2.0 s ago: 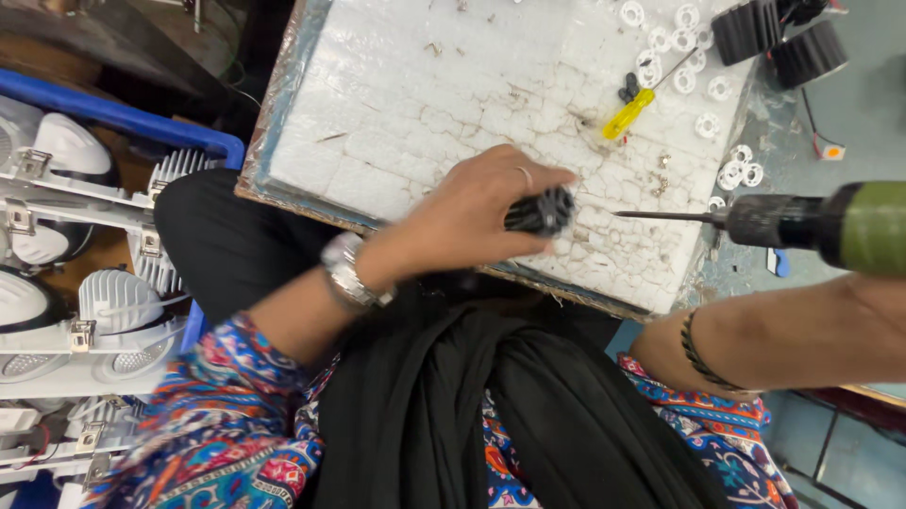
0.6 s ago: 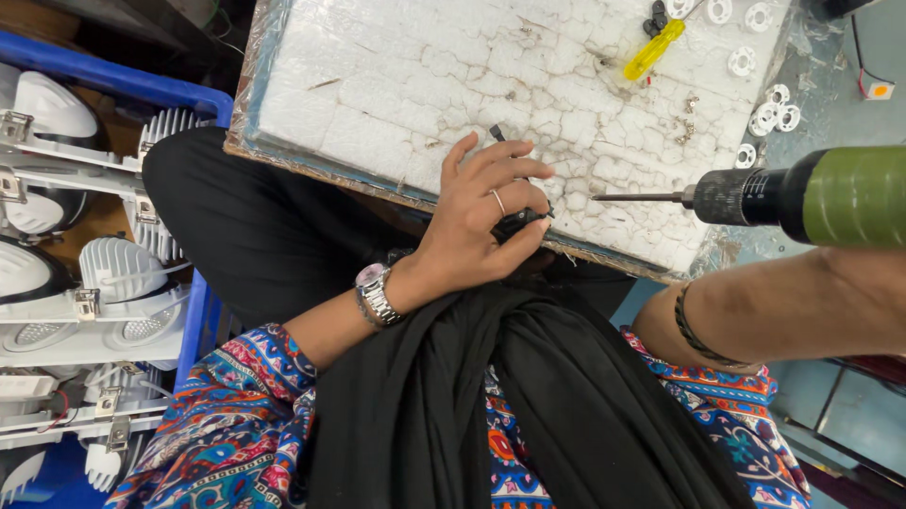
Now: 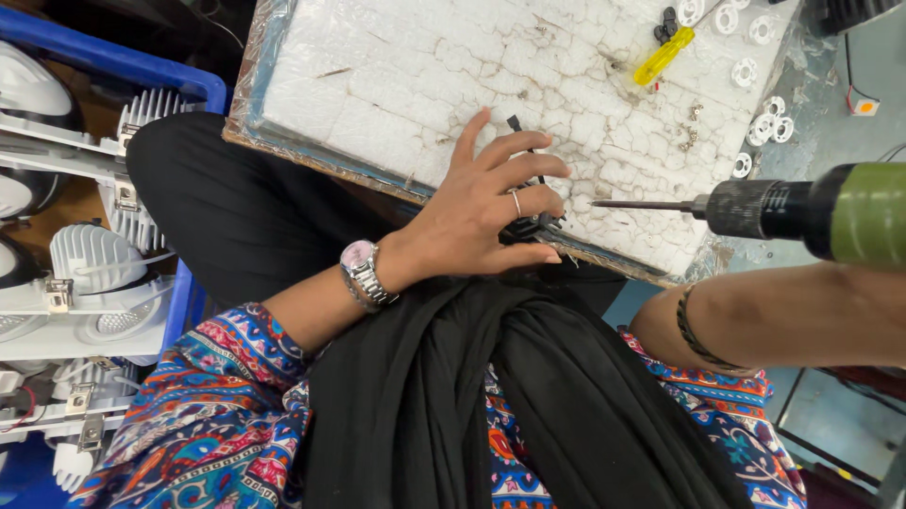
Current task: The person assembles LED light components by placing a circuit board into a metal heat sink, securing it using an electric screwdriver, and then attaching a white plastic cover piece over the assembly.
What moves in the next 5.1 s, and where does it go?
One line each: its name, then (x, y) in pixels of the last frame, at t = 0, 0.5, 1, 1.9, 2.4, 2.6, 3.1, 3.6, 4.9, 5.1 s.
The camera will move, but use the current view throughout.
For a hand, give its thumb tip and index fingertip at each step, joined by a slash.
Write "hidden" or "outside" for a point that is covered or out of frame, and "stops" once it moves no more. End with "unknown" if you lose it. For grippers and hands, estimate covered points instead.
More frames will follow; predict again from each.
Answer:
green electric screwdriver: hidden (812, 219) (769, 232) (740, 222) (735, 235) (731, 232) (714, 256) (716, 252) (704, 276) (729, 279)
black finned heat sink with fitted LED: (529, 221) (534, 220) (541, 213) (541, 214) (540, 214) (540, 212) (538, 216) (534, 214) (545, 212) (553, 222)
left hand: (553, 260)/(550, 216) (556, 246)/(559, 205) (563, 238)/(564, 201) (562, 249)/(560, 202) (591, 213)/(587, 212) (583, 211)/(587, 212) (578, 221)/(583, 209) (574, 222)/(586, 212) (582, 213)/(588, 205) (580, 227)/(608, 211)

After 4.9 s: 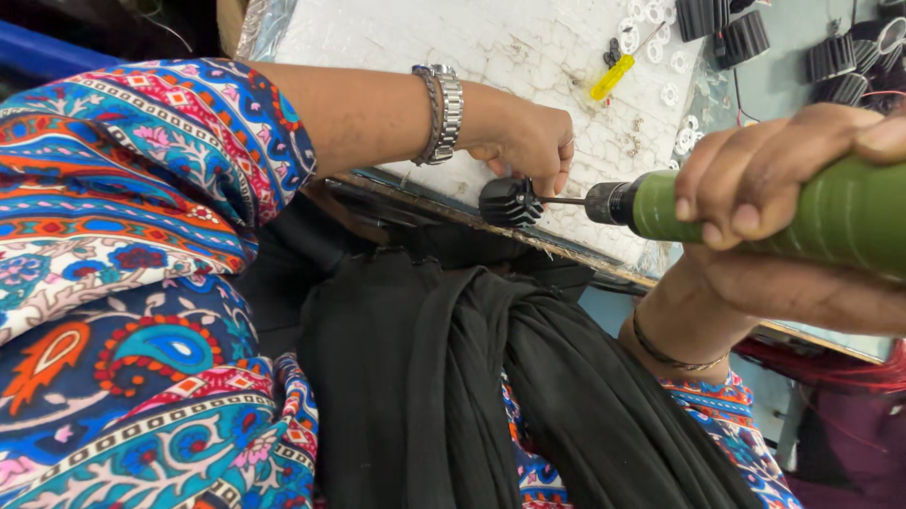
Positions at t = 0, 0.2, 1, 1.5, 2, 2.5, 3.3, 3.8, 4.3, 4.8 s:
green electric screwdriver: (672, 206) (691, 212) (692, 189) (698, 163) (785, 51) outside hidden hidden hidden hidden
black finned heat sink with fitted LED: (510, 202) (519, 209) (523, 206) (521, 204) (506, 182) (467, 127) (832, 196) hidden hidden hidden
left hand: (544, 201)/(548, 195) (545, 208)/(567, 198) (519, 244)/(540, 202) (524, 238)/(544, 188) (522, 210)/(529, 167) (456, 66)/(498, 89) (631, 111)/(630, 119) (646, 82)/(649, 98) (633, 97)/(636, 109) (631, 114)/(629, 115)
right hand: outside/(867, 139) outside/(820, 182) outside/(818, 121) outside/(820, 100) (905, 60)/(856, 22) outside (782, 183)/(878, 178) unknown

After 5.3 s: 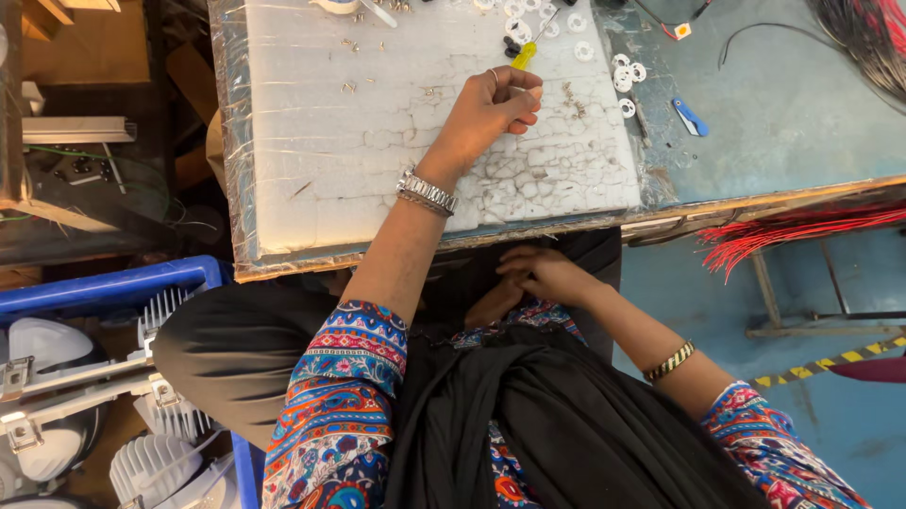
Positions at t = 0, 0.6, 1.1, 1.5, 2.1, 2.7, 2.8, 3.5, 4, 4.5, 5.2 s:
black finned heat sink: outside outside outside hidden hidden hidden hidden hidden hidden outside (480, 112)
square LED circuit board with wire: (682, 30) (682, 30) (682, 30) (682, 30) (682, 30) (682, 30) (682, 30) (682, 30) (682, 30) (647, 46) (559, 88)
left hand: (535, 93)/(536, 87) (536, 110)/(537, 100) (536, 111)/(536, 101) (537, 113)/(538, 104) (539, 117)/(537, 108) (538, 116)/(538, 107) (537, 116)/(538, 107) (538, 117)/(537, 107) (538, 114)/(538, 105) (524, 97)/(530, 91) (515, 121)/(482, 57)
right hand: (521, 284)/(502, 271) (504, 283)/(492, 276) (510, 278)/(499, 268) (521, 273)/(508, 261) (514, 269)/(507, 263) (514, 276)/(508, 264) (513, 273)/(507, 264) (514, 276)/(509, 265) (554, 302)/(529, 302) (677, 2)/(679, 7) (498, 82)/(513, 79)

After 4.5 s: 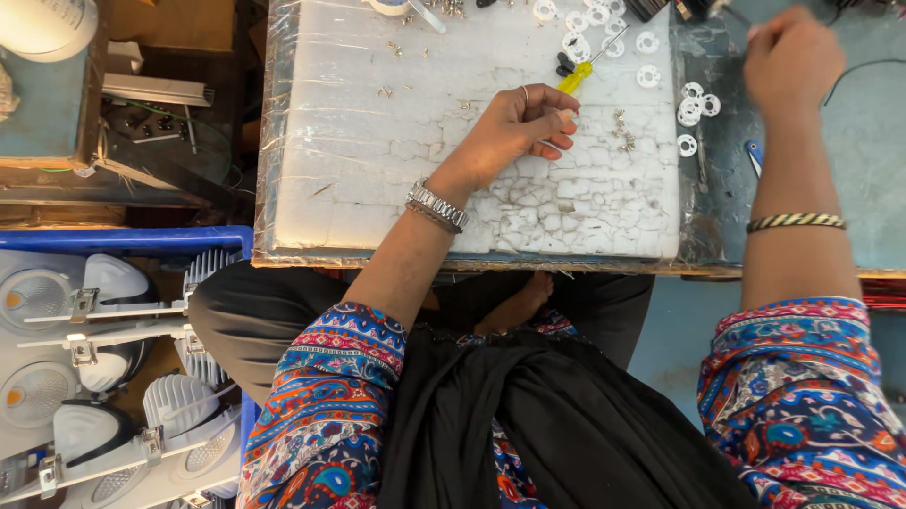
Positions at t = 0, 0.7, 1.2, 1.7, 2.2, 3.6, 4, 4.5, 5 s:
black finned heat sink: (699, 7) (494, 124) (456, 62) (468, 75) (452, 77) (443, 74) (443, 74) (440, 71) (452, 72)
square LED circuit board with wire: (720, 76) (577, 111) (561, 70) (508, 148) (512, 151) (485, 77) (482, 73) (488, 76) (490, 69)
left hand: (562, 114)/(572, 108) (541, 140)/(514, 69) (490, 85)/(460, 12) (493, 105)/(469, 40) (498, 110)/(466, 42) (481, 90)/(448, 31) (476, 87)/(448, 33) (467, 87)/(445, 30) (477, 95)/(458, 38)
right hand: (766, 29)/(768, 35) (516, 100)/(532, 99) (502, 92)/(513, 39) (468, 100)/(479, 76) (472, 111)/(493, 99) (480, 87)/(492, 78) (486, 78)/(500, 51) (480, 101)/(472, 62) (472, 96)/(486, 62)

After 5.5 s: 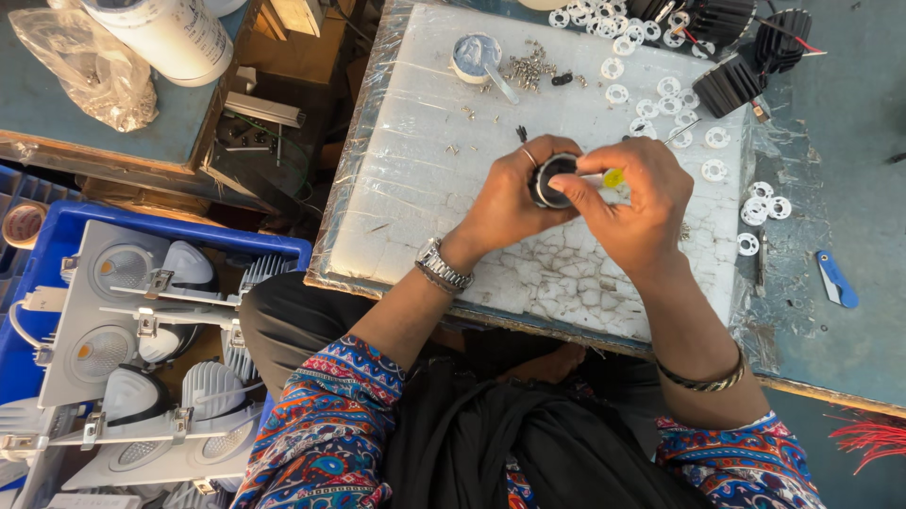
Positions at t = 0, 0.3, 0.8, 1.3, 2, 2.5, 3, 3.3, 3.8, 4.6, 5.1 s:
black finned heat sink: (555, 181) (537, 159) (536, 167) (535, 169) (545, 182) (546, 188) (538, 171) (548, 180) (551, 177) (541, 181) (551, 197)
square LED circuit board with wire: (589, 177) (570, 167) (556, 178) (542, 189) (549, 185) (548, 182) (544, 179) (551, 167) (567, 160) (556, 166) (565, 163)
left hand: (582, 211)/(576, 154) (569, 187)/(550, 135) (568, 191)/(551, 142) (566, 197)/(553, 147) (574, 211)/(567, 154) (572, 210)/(568, 164) (566, 192)/(548, 143) (557, 203)/(558, 139) (568, 190)/(556, 138) (555, 190)/(557, 160) (566, 191)/(568, 191)
right hand: (549, 183)/(588, 165) (546, 178)/(565, 151) (545, 177)/(543, 142) (542, 185)/(538, 155) (548, 175)/(558, 137) (548, 173)/(544, 138) (543, 176)/(540, 131) (547, 166)/(548, 129) (564, 155)/(560, 144) (549, 167)/(562, 155) (558, 162)/(569, 157)

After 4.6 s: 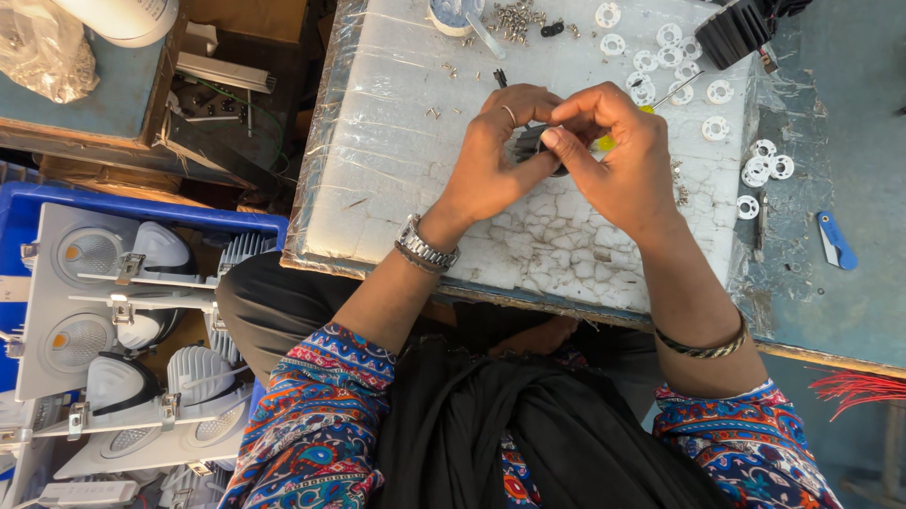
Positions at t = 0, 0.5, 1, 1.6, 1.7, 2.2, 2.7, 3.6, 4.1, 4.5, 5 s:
black finned heat sink: (538, 147) (549, 165) (559, 161) (561, 164) (560, 166) (559, 175) stops
square LED circuit board with wire: (555, 129) (565, 126) (569, 142) (570, 135) (570, 132) (564, 148) (558, 127) (570, 130) (577, 146) stops
white plastic ring cover: hidden hidden hidden hidden hidden hidden hidden hidden (611, 89) (597, 106) (594, 104)
left hand: (554, 156)/(556, 122) (566, 157)/(568, 157) (564, 132)/(557, 145) (565, 144)/(563, 148) (563, 139)/(561, 144) (558, 150)/(546, 159) (556, 134)/(543, 141) (556, 143)/(555, 136) (564, 157)/(562, 152) (567, 163)/(566, 156) (567, 164)/(565, 155)
right hand: (546, 131)/(562, 116) (557, 125)/(569, 118) (574, 110)/(574, 121) (577, 113)/(576, 108) (577, 116)/(576, 110) (567, 137)/(573, 115) (693, 57)/(701, 41) (644, 75)/(647, 62) (617, 89)/(615, 94) (616, 105)/(600, 86) (603, 113)/(602, 88)

